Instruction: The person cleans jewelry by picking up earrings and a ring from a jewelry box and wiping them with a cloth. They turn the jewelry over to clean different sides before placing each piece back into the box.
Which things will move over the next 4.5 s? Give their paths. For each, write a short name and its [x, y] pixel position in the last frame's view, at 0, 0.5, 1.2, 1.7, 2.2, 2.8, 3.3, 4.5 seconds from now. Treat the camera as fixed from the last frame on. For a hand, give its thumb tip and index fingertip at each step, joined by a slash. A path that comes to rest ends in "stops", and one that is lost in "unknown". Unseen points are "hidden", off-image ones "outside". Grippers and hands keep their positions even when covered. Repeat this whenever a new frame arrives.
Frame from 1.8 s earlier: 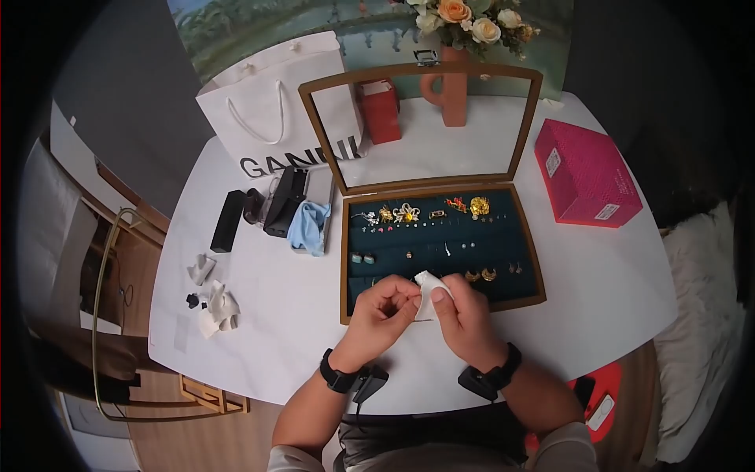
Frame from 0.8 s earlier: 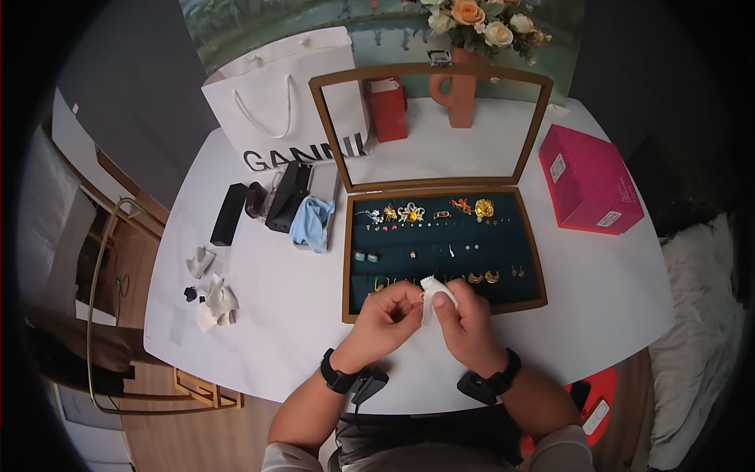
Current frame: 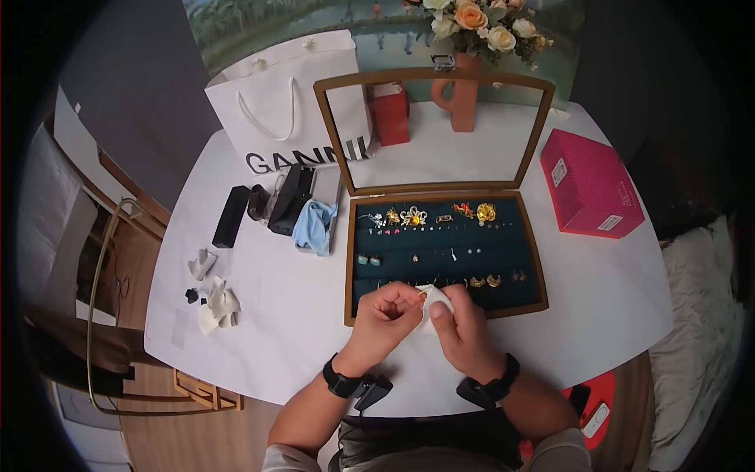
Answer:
gold padlock earring: [421, 295] [425, 298] [427, 310] hidden hidden [421, 293] [423, 293] hidden
left hand: [421, 305]/[425, 300] [423, 302]/[425, 298] [426, 313]/[426, 309] [427, 316]/[427, 313] [426, 319]/[425, 318] [421, 300]/[421, 302] [418, 301]/[419, 303] [364, 284]/[366, 282]
right hand: [434, 307]/[437, 302] [445, 299]/[445, 304] [438, 303]/[441, 306] [440, 302]/[443, 311] [440, 299]/[441, 310] [433, 306]/[427, 308] [424, 309]/[416, 306] [450, 306]/[458, 312]

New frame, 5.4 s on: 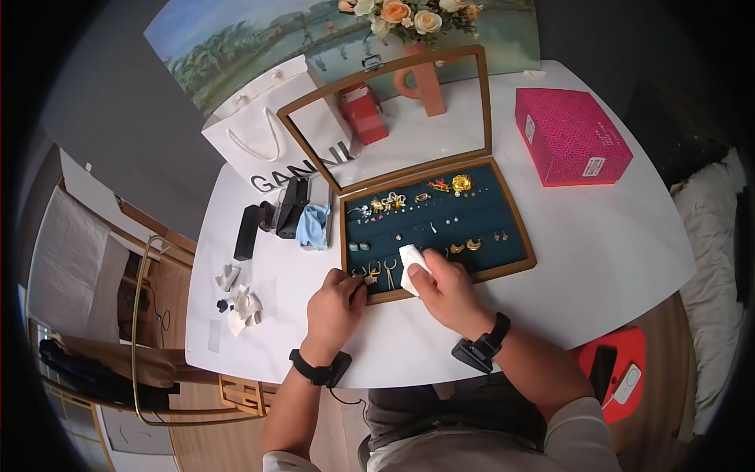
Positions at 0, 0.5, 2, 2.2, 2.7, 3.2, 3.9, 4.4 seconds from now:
white polishing cloth: [412, 267] [410, 274] [396, 291] [399, 295] [395, 290] [429, 252] [411, 312] [409, 315]
left hand: [363, 290]/[361, 282] [390, 296]/[387, 262] [389, 286]/[389, 277] [396, 288]/[395, 273] [392, 287]/[392, 271] [343, 268]/[344, 269] [400, 298]/[400, 284] [390, 296]/[397, 298]
right hand: [413, 268]/[423, 273] [422, 263]/[414, 277] [401, 287]/[397, 286] [407, 279]/[402, 288] [410, 272]/[413, 286] [441, 243]/[454, 260] [412, 285]/[410, 296] [422, 285]/[409, 289]

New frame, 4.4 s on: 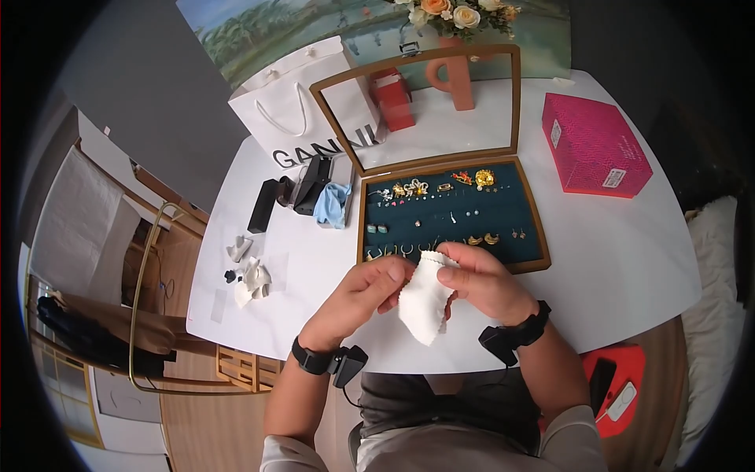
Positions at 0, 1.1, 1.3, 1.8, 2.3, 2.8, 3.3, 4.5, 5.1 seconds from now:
white polishing cloth: [425, 297] [473, 241] [468, 245] [468, 246] [468, 246] [468, 245] [447, 251] [463, 243] [455, 254]
gold padlock earring: [373, 254] [373, 254] [373, 254] [379, 248] [386, 242] [412, 212] [400, 221] [396, 231] [392, 227]
left hand: [408, 276]/[414, 279] [398, 262]/[390, 247] [392, 265]/[387, 254] [388, 252]/[387, 251] [384, 241]/[380, 239] [402, 235]/[400, 229] [432, 251]/[433, 246] [435, 250]/[434, 254] [436, 247]/[439, 251]
right hand: [442, 268]/[427, 272] [475, 233]/[469, 223] [467, 239]/[463, 230] [468, 239]/[465, 233] [469, 241]/[466, 236] [468, 240]/[466, 234] [444, 251]/[447, 242] [458, 242]/[459, 237] [446, 256]/[447, 244]

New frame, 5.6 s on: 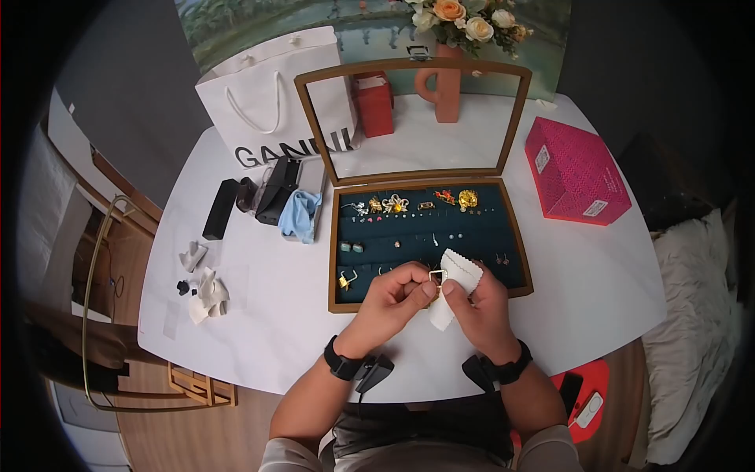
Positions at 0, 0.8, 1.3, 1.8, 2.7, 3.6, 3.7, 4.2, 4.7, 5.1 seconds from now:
white polishing cloth: [454, 283] [428, 278] [429, 281] [429, 282] [428, 285] [434, 281] [429, 285] stops
gold padlock earring: [436, 277] hidden hidden hidden hidden [430, 306] hidden hidden hidden hidden
right hand: [447, 283]/[447, 273] [448, 284]/[448, 280] [438, 286]/[444, 294] stops

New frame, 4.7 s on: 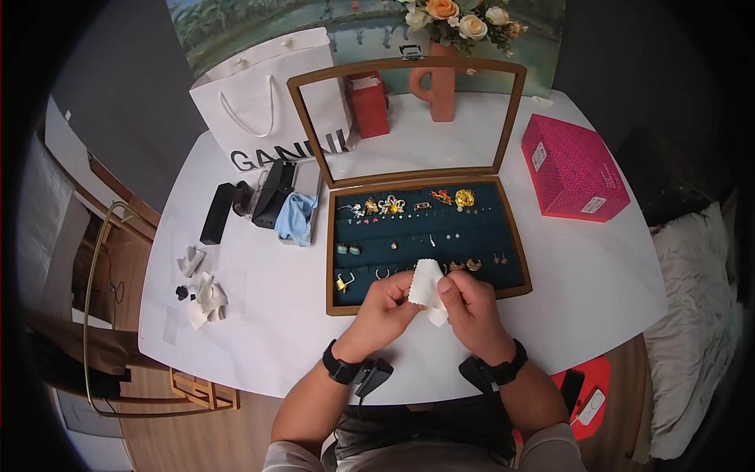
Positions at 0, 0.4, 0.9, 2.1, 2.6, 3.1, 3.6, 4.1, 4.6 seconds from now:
white polishing cloth: [427, 289] [429, 288] [424, 287] [451, 281] [456, 277] [463, 280] [458, 280] [456, 277] [475, 276]
gold padlock earring: hidden hidden hidden [347, 275] hidden hidden hidden hidden [359, 286]
left hand: [429, 298]/[437, 288] [425, 292]/[429, 289] [422, 293]/[428, 285] [346, 282]/[345, 282] [369, 274]/[370, 272] [368, 292]/[376, 288] [371, 305]/[371, 301] [393, 285]/[386, 279] [387, 250]/[382, 253]
right hand: [442, 282]/[445, 294] [443, 282]/[444, 295] [435, 286]/[441, 296] [464, 272]/[464, 288] [468, 269]/[468, 284] [473, 270]/[474, 285] [468, 271]/[468, 285] [467, 267]/[469, 284] [499, 257]/[481, 275]

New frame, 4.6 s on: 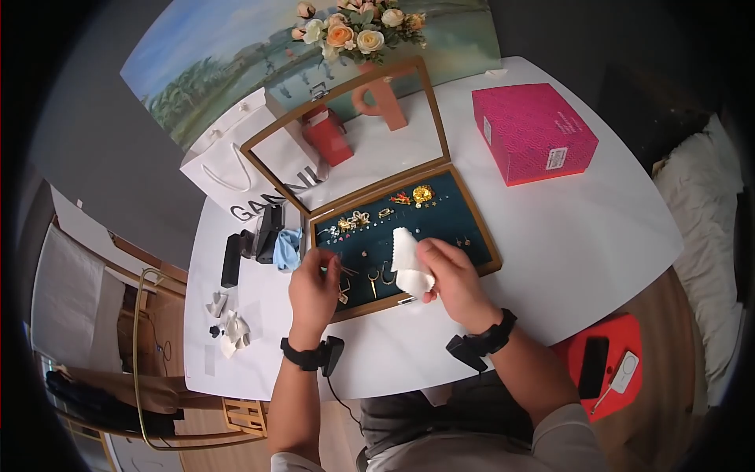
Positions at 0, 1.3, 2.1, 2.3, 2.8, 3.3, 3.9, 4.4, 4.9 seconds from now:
white polishing cloth: [409, 263] [394, 265] [390, 261] [386, 264] [387, 269] [392, 268] [394, 269] stops
hoop earring with long pendant: [346, 269] [386, 268] [382, 261] [385, 262] [383, 271] [381, 279] [376, 283] [378, 286] hidden
left hand: [343, 259]/[342, 262] [380, 270]/[382, 271] [373, 266]/[377, 264] [375, 267]/[379, 266] [382, 274]/[382, 272] [386, 278]/[386, 276] [388, 277]/[387, 277] [392, 280]/[389, 281] [385, 273]/[382, 273]
right hand: [427, 241]/[417, 262] [393, 270]/[401, 280] [394, 269]/[399, 276] [398, 266]/[397, 276] [392, 272]/[396, 277] [396, 270]/[403, 276] stops

